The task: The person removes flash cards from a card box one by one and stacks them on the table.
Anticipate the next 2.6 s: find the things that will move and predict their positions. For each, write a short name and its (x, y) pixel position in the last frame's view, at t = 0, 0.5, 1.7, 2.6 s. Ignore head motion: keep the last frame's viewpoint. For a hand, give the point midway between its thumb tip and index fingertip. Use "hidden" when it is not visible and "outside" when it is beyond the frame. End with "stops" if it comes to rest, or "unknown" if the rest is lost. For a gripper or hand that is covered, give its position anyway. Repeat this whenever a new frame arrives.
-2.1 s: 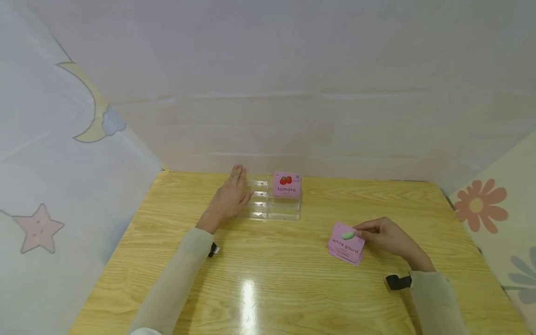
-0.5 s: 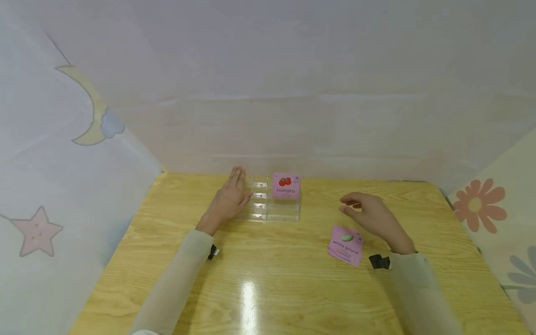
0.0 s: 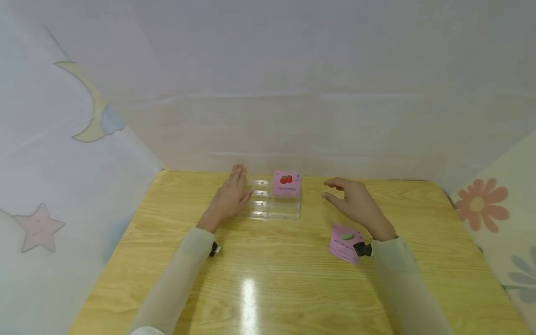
right hand: (329, 190) (306, 181) (295, 178) (299, 172)

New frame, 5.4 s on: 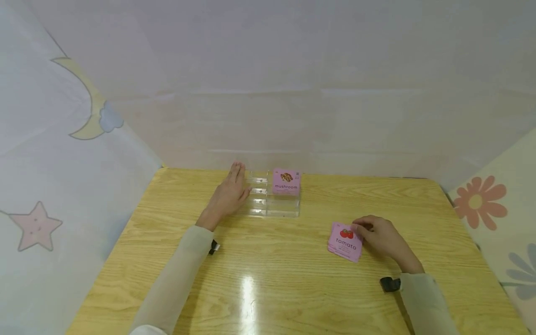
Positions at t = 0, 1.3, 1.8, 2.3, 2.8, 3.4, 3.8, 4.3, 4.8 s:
pink mushroom flash card: (286, 182) (286, 182) (286, 182) (285, 182) (287, 180) (286, 177) (303, 170) (329, 186) (343, 209)
right hand: (359, 228) (306, 188) (294, 175) (292, 177) (297, 171) (299, 171) (320, 166) (347, 183) (360, 204)

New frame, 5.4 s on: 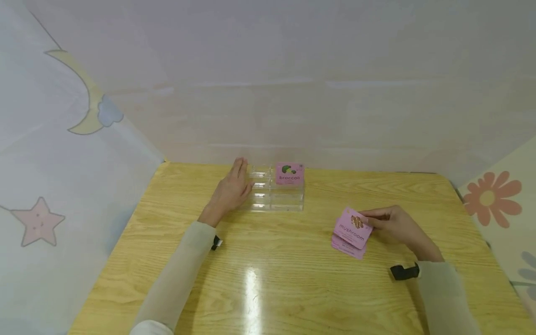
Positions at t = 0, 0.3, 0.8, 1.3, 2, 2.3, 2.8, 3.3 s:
pink mushroom flash card: (353, 229) (353, 236) (352, 238) stops
right hand: (368, 219) (365, 225) (367, 228) (361, 214) (332, 189) (320, 177) (305, 170) (299, 170)

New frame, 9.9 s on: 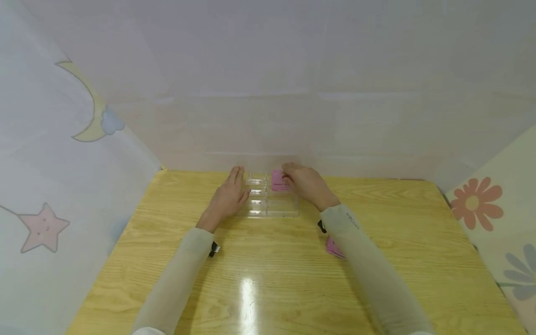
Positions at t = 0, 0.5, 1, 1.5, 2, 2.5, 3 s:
pink sweet potato flash card: (283, 181) (284, 181) (288, 178) (317, 189) (343, 227) (347, 239) (350, 242)
right hand: (289, 176) (290, 177) (297, 175) (330, 182) (355, 217) (357, 230) (354, 230)

